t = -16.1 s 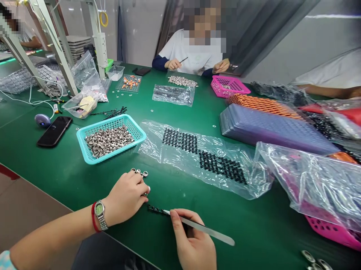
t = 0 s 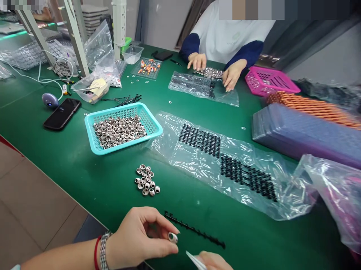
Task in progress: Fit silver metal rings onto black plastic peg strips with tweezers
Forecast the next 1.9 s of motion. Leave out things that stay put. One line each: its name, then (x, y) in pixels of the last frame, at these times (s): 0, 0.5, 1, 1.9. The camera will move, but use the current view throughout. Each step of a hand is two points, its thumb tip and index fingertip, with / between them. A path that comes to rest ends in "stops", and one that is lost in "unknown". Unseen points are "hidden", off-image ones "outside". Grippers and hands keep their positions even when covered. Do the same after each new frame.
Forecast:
black plastic peg strip: (195, 230) (195, 230) (195, 230) (166, 212)
left hand: (187, 262)/(179, 241) (172, 250)/(180, 242) (127, 148)/(134, 140) (163, 231)/(164, 235)

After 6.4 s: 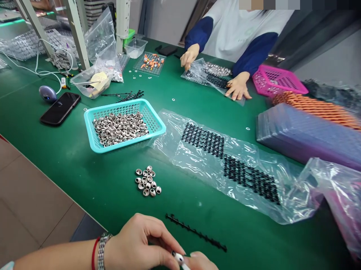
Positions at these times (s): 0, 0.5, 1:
silver metal ring: (178, 258) (178, 250) hidden
left hand: outside/(186, 263) (193, 269)/(185, 249) (140, 148)/(143, 149)

